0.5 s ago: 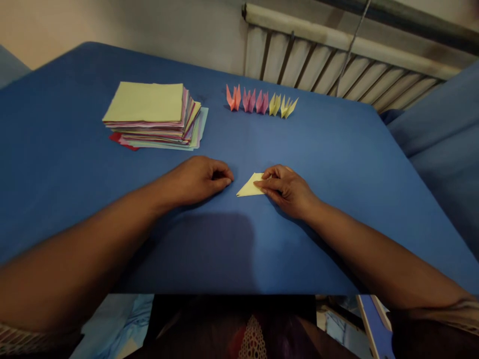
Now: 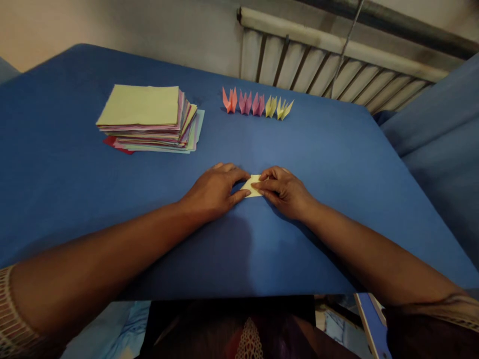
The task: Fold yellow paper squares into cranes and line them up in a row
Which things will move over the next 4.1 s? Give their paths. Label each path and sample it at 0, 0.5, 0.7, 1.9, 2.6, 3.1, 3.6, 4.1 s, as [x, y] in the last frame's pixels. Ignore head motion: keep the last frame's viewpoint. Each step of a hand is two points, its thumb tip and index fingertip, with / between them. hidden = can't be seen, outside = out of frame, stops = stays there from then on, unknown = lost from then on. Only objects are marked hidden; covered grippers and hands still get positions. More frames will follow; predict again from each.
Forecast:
folded yellow origami paper: [254, 185] [258, 185] [259, 185] [256, 211] stops
left hand: [249, 191]/[251, 181] [248, 190]/[249, 187] [250, 192]/[250, 191] [251, 202]/[256, 196] [251, 212]/[253, 210] [251, 213]/[248, 213] [252, 214]/[248, 218] [257, 219]/[249, 212]
right hand: [260, 191]/[251, 190] [262, 189]/[254, 174] [260, 190]/[256, 176] [269, 208]/[255, 207] [264, 218]/[257, 211] [264, 218]/[257, 209] [266, 220]/[256, 210] [265, 212]/[258, 207]

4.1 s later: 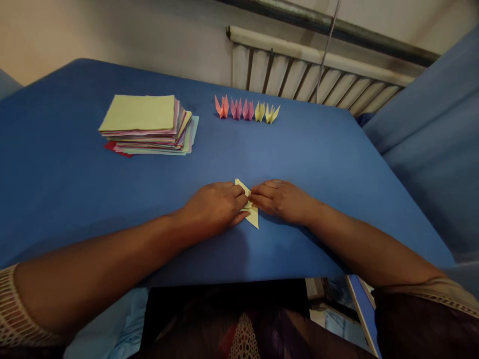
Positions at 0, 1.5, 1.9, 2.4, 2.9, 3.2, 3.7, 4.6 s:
left hand: [248, 213]/[241, 207] [242, 202]/[240, 202] [241, 201]/[241, 203] [240, 203]/[234, 202] [237, 199]/[230, 199] [240, 199]/[230, 199] [237, 206]/[251, 204] [234, 222]/[242, 208]

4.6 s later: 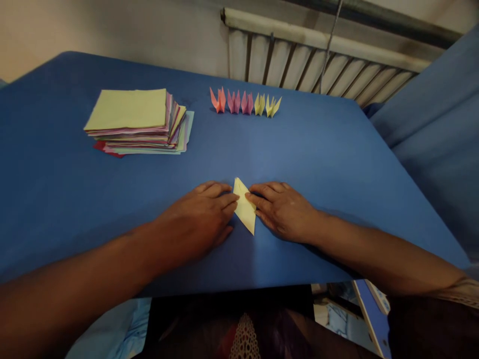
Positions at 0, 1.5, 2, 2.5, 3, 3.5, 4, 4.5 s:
folded yellow origami paper: [245, 206] [244, 206] [244, 206] [245, 206] [244, 206] [229, 183] [236, 175] [230, 173]
left hand: [233, 226]/[242, 210] [237, 230]/[246, 205] [232, 228]/[240, 210] [228, 229]/[238, 212] [241, 204]/[235, 195] [226, 185]/[232, 189] [228, 174]/[229, 160] [229, 177]/[229, 171]
right hand: [256, 211]/[245, 197] [255, 212]/[244, 200] [261, 210]/[253, 200] [261, 209]/[253, 202] [260, 192]/[256, 191] [241, 163]/[242, 170] [244, 166]/[249, 168] [241, 174]/[247, 169]

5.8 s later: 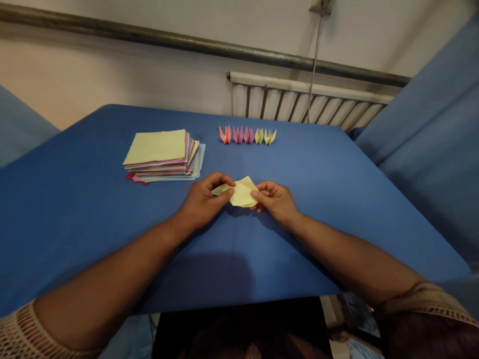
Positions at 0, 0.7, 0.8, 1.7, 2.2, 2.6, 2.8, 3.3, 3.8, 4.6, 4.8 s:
folded yellow origami paper: [242, 192] [240, 185] [240, 186] [246, 192] [248, 197] [245, 196] [243, 201] [245, 204] [247, 196] [248, 192] [247, 190]
left hand: [236, 191]/[234, 188] [239, 194]/[237, 181] [239, 195]/[237, 182] [243, 199]/[244, 189] [249, 201]/[244, 196] [239, 197]/[238, 192] [239, 198]/[238, 197] [239, 198]/[237, 198] [240, 194]/[236, 192] [239, 193]/[231, 181] [236, 189]/[229, 184]
right hand: [249, 192]/[253, 194] [253, 196]/[251, 182] [252, 195]/[251, 183] [249, 199]/[251, 189] [248, 195]/[258, 199] [250, 198]/[248, 190] [250, 202]/[245, 194] [252, 201]/[245, 194] [257, 189]/[251, 187] [259, 193]/[257, 189] [259, 191]/[258, 188]

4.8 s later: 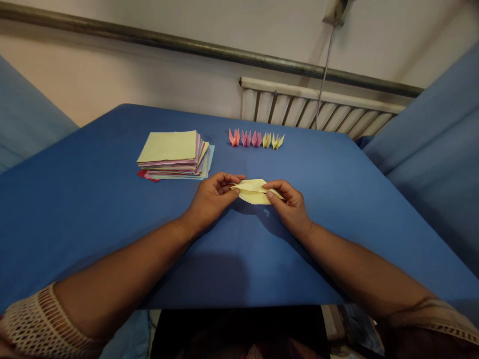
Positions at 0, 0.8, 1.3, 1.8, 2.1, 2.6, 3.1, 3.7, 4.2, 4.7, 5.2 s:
folded yellow origami paper: [255, 192] [251, 200] [251, 202] [254, 199] [253, 202] [251, 202] [250, 211] [252, 197] [248, 200] [239, 186] [240, 186]
left hand: [245, 191]/[238, 185] [246, 200]/[248, 194] [248, 199]/[246, 200] [247, 198]/[244, 196] [247, 199]/[248, 199] [250, 197]/[246, 199] [252, 210]/[249, 211] [258, 207]/[257, 200] [254, 200]/[253, 198] [244, 185]/[241, 184] [244, 187]/[244, 181]
right hand: [267, 194]/[265, 191] [264, 205]/[256, 198] [261, 204]/[257, 194] [260, 197]/[259, 202] [255, 201]/[254, 204] [256, 200]/[260, 208] [253, 205]/[258, 214] [255, 199]/[259, 203] [252, 208]/[255, 207] [252, 203]/[256, 201] [261, 192]/[258, 200]

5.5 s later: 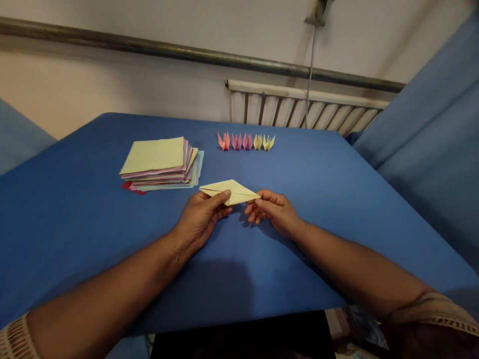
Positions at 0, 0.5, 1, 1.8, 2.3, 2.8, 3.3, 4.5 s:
folded yellow origami paper: [231, 192] [234, 196] [238, 195] [237, 209] [237, 207] [234, 216] [241, 226] [244, 227]
left hand: [235, 192]/[233, 187] [240, 196]/[239, 193] [230, 189]/[229, 190] [236, 200]/[238, 206] [247, 211]/[243, 211] [245, 221]/[240, 219] [248, 225]/[249, 221] [245, 223]/[244, 225]
right hand: [254, 200]/[249, 204] [252, 194]/[252, 206] [256, 193]/[257, 207] [253, 201]/[259, 210] [253, 199]/[254, 207] [250, 201]/[254, 211] [256, 212]/[262, 218] [270, 223]/[258, 217]

